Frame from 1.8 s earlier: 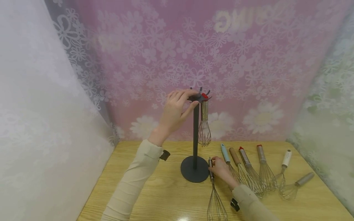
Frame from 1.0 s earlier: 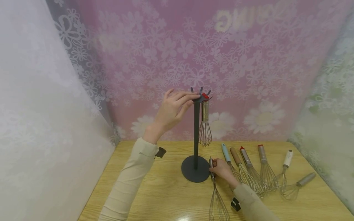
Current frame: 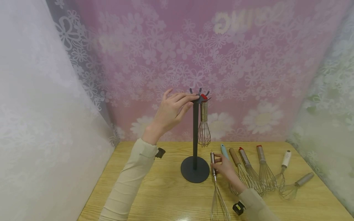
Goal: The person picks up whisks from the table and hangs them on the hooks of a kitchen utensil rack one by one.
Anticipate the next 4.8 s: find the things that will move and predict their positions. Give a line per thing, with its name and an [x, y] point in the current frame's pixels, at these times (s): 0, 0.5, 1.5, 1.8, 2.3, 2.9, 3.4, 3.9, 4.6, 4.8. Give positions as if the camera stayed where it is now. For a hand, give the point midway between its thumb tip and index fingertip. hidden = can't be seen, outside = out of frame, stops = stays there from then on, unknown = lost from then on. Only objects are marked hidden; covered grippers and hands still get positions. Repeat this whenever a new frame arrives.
steel-handled whisk: [216, 185] [216, 181] [218, 175] [219, 171] [220, 166] [220, 161] [219, 159] [219, 156] [221, 150] [221, 149]
right hand: [216, 159] [218, 153] [222, 146] [223, 144] [225, 141] [225, 139] [225, 137] [225, 135] [227, 131] [227, 130]

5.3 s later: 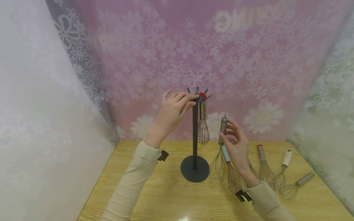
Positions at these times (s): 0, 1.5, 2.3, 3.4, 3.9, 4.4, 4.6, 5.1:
steel-handled whisk: [221, 147] [216, 133] [212, 133] [204, 133] stops
right hand: [227, 127] [219, 109] [213, 109] [208, 111] [208, 112] [212, 111] [215, 111] [220, 112]

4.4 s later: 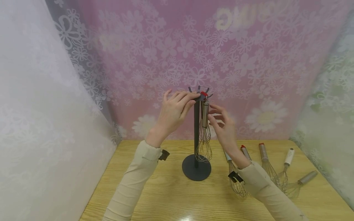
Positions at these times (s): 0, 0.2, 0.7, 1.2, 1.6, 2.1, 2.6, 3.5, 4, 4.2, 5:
right hand: [213, 111] [215, 111] [220, 112] [227, 112] [231, 111] [230, 116] [229, 124] [228, 136] [228, 141] [229, 142] [230, 148]

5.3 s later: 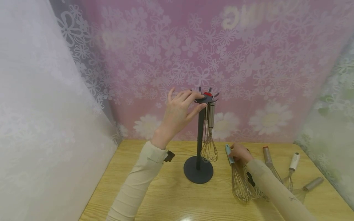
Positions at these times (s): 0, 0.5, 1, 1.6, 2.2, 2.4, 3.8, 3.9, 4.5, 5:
light blue-handled whisk: [233, 168] [233, 168] [233, 168] [232, 164] [232, 162] [231, 160] [234, 154] [234, 153] stops
right hand: [234, 152] [232, 154] [232, 152] [231, 146] [229, 143] [230, 142] [236, 137] stops

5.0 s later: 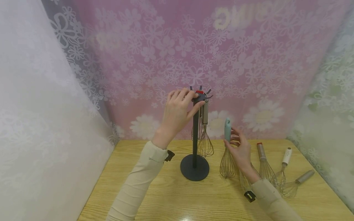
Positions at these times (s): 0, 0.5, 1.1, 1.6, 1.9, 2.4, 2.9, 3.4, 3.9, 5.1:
light blue-handled whisk: [227, 147] [227, 146] [229, 141] [228, 140] [227, 139] [226, 137] [224, 135] [221, 131] [220, 129] [215, 129]
right hand: [231, 134] [231, 133] [234, 130] [233, 128] [232, 127] [230, 125] [227, 123] [223, 117] [220, 114] [215, 114]

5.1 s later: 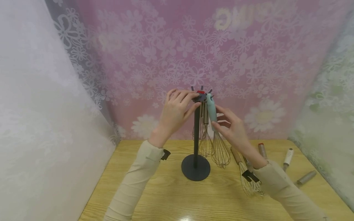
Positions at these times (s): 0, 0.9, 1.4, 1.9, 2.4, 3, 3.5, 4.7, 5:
right hand: [216, 114] [213, 114] [214, 115] [215, 116] [224, 116] [230, 118] [234, 122] [237, 131] [236, 134]

